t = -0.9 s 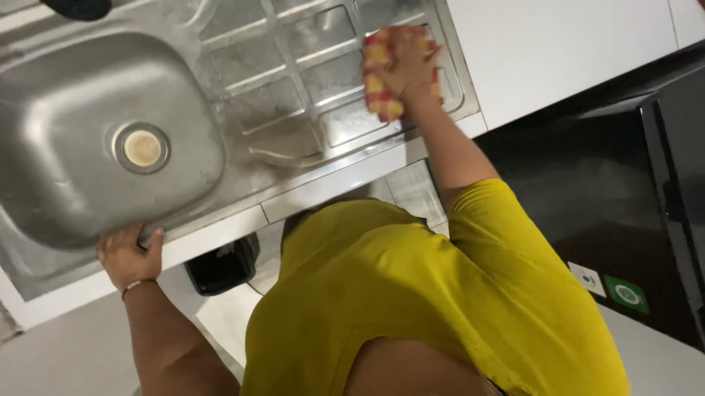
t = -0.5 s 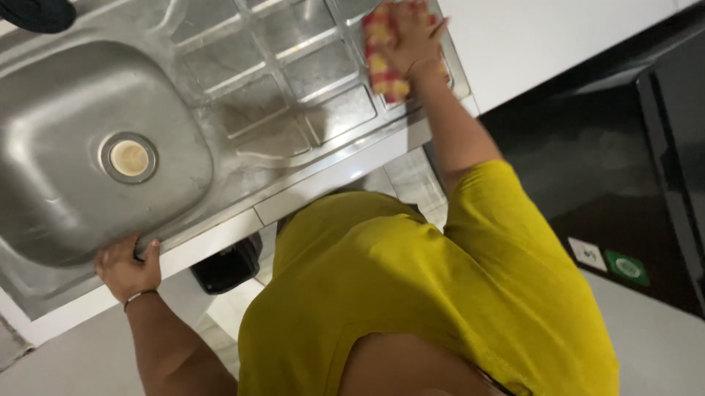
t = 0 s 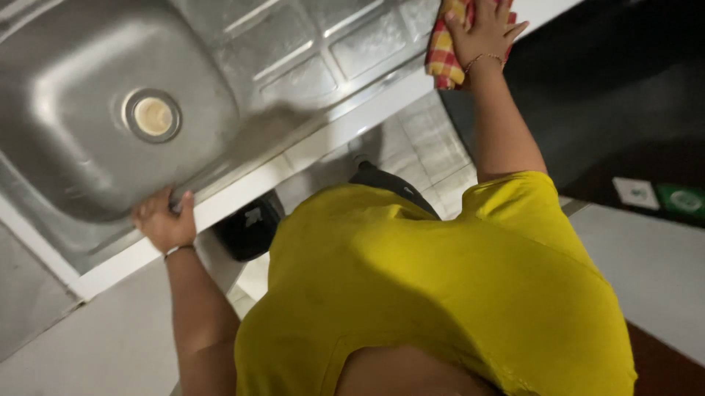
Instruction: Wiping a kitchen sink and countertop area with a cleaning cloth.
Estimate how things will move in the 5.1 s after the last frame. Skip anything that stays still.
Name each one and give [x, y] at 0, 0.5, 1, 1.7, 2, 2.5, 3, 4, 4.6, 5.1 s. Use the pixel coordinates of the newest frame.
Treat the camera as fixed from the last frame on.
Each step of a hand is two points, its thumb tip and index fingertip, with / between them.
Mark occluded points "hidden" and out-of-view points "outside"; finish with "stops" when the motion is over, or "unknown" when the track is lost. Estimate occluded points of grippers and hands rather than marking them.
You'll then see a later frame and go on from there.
red and yellow checkered cloth: [463, 42] [419, 82] [452, 38] [498, 55] [445, 96] [377, 89] [412, 73] [385, 105] [352, 141] [386, 86]
left hand: [190, 196]/[174, 190] [206, 184]/[188, 181] [214, 189]/[197, 182] [229, 196]/[211, 190] [233, 199]/[216, 194] [222, 194]/[203, 191] [230, 196]/[215, 196] [243, 197]/[226, 193] [248, 190]/[228, 188] [254, 179]/[235, 178]
right hand: [447, 18]/outside [396, 71]/[419, 41] [421, 30]/outside [479, 45]/[506, 16] [418, 87]/[438, 53] [342, 81]/[363, 44] [386, 55]/[406, 29] [350, 102]/[369, 64] [317, 151]/[327, 106] [352, 82]/[365, 45]

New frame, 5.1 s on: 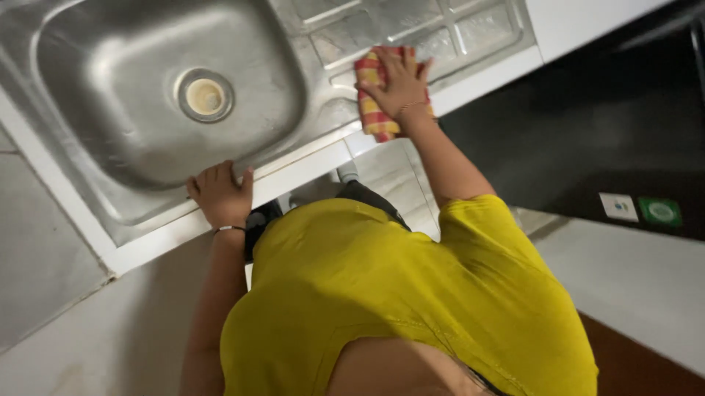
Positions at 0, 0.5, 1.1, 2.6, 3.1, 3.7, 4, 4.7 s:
red and yellow checkered cloth: [391, 92] [413, 41] [359, 36] [329, 11] outside outside outside outside
left hand: [249, 171]/[231, 168] [266, 167]/[248, 160] [271, 165]/[249, 157] [242, 168]/[220, 159] [245, 169]/[224, 157] [246, 163]/[226, 151] [247, 159]/[226, 148] [251, 162]/[233, 153]
right hand: [358, 84]/[374, 50] [380, 42]/outside [321, 51]/[315, 3] [290, 18]/outside outside outside outside outside

